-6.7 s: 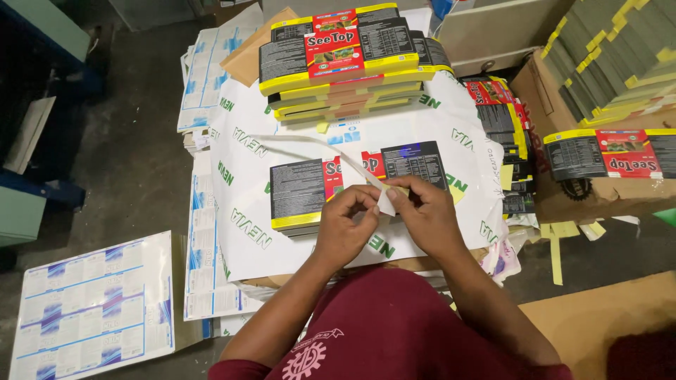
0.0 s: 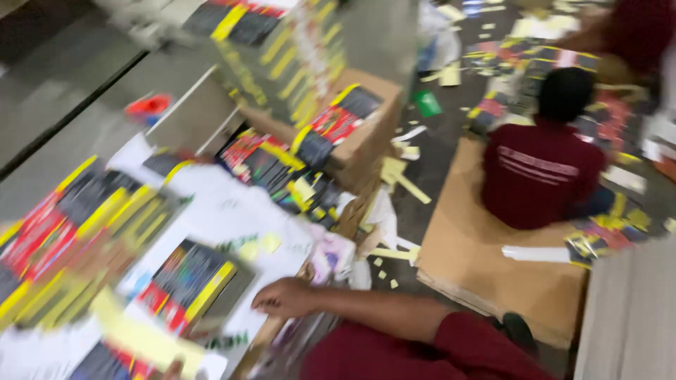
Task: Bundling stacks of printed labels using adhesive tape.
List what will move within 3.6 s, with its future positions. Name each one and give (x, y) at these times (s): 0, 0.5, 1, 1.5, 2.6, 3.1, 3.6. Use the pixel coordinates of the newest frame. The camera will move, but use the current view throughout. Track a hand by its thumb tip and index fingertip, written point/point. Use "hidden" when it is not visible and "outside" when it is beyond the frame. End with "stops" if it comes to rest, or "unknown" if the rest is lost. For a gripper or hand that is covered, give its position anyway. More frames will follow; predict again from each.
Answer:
yellow and white adhesive tape strip: (153, 340) (152, 360) stops
stack of SeeTop printed labels: (37, 234) (37, 234) (37, 234) (37, 234) (37, 234) (65, 238) outside
left hand: (182, 375)/(183, 356) outside (166, 368)/(148, 352) outside/(81, 378) unknown
right hand: (261, 313)/(255, 308) (260, 320)/(254, 315) (270, 299)/(265, 293) (175, 356)/(158, 345) (185, 343)/(191, 323) (176, 349)/(169, 333) (171, 354)/(162, 330)

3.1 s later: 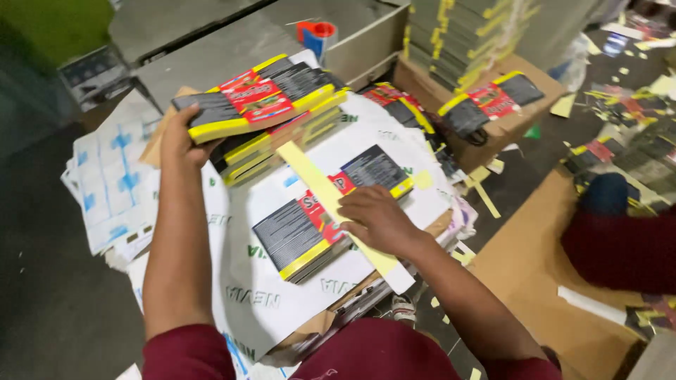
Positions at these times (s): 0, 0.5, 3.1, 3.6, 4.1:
stack of SeeTop printed labels: (259, 102) (249, 70) (354, 188) (342, 192) (325, 203)
left hand: (195, 106)/(206, 102) (185, 81)/(191, 71) unknown
right hand: (345, 229)/(341, 213) (346, 230)/(341, 207) (387, 185)/(382, 147) (384, 183)/(384, 147) (387, 184)/(396, 140)

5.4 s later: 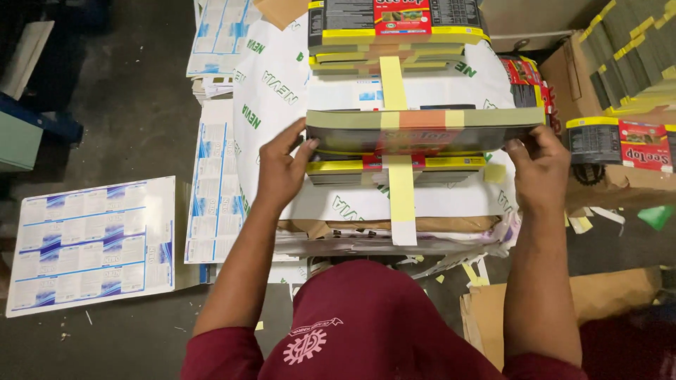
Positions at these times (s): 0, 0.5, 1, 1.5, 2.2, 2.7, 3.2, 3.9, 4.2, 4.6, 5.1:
stack of SeeTop printed labels: (420, 131) (409, 124) (391, 133) (385, 133) (389, 131) (395, 134) (410, 140) (399, 137) (407, 140) (403, 143) (420, 148)
left hand: (313, 143)/(307, 116) (299, 132)/(300, 120) (303, 128)/(303, 135) (302, 127)/(300, 133) (307, 128)/(293, 120) (385, 164)/(389, 148) (396, 171)/(400, 154) (384, 168)/(387, 148) (392, 176)/(394, 153) (391, 175)/(391, 153) (401, 181)/(402, 160)
right hand: (509, 143)/(511, 132) (512, 131)/(511, 118) (479, 128)/(477, 130) (472, 132)/(473, 132) (476, 130)/(478, 122) (478, 137)/(481, 129) (525, 126)/(538, 118) (497, 143)/(523, 119) outside outside (638, 268)/outside

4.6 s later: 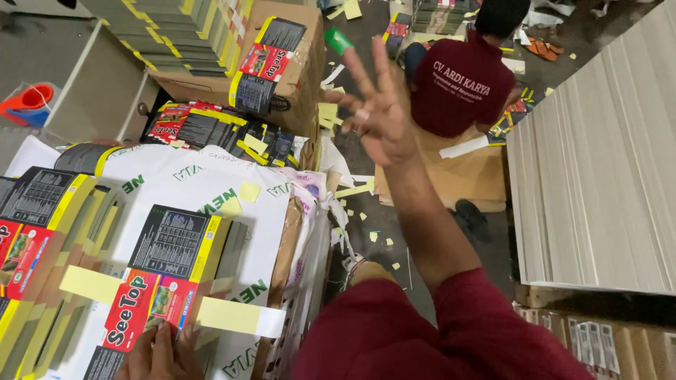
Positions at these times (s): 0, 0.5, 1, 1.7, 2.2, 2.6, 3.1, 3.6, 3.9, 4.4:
yellow and white adhesive tape strip: (220, 313) (220, 313) (220, 313) (245, 281) (222, 291) (211, 293) (220, 294) (215, 299) (211, 297) (198, 304)
stack of SeeTop printed labels: (153, 311) (161, 300) (153, 302) (137, 326) (131, 323) (139, 322) (141, 321) (140, 318) (142, 315) (134, 323)
left hand: (190, 328)/(163, 326) (195, 326)/(170, 322) (188, 322)/(167, 319) (183, 332)/(157, 335) (181, 327)/(153, 332) (186, 325)/(158, 331) (185, 326)/(150, 334) (180, 339)/(158, 326) (186, 326)/(163, 325) (181, 328)/(158, 329)
right hand: (360, 113)/(382, 39) (303, 170)/(296, 110) (215, 215)/(179, 178) (96, 282)/(66, 266) (163, 277)/(129, 310) (187, 295)/(160, 313) (193, 304)/(174, 310) (198, 301)/(181, 309) (196, 306)/(184, 304) (218, 290)/(205, 297)

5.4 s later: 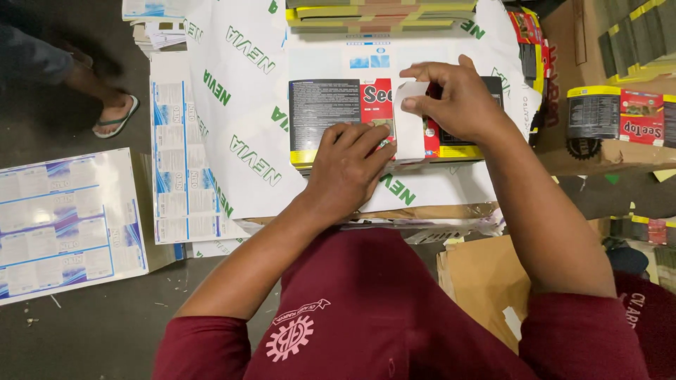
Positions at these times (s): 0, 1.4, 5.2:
yellow and white adhesive tape strip: (409, 121) (432, 127) (432, 127)
stack of SeeTop printed labels: (397, 119) (505, 150) outside
left hand: (382, 166)/(391, 146) (394, 170)/(424, 150) (325, 185)/(333, 181)
right hand: (407, 107)/(411, 90) (527, 135)/(558, 120) (368, 238)/(385, 226)

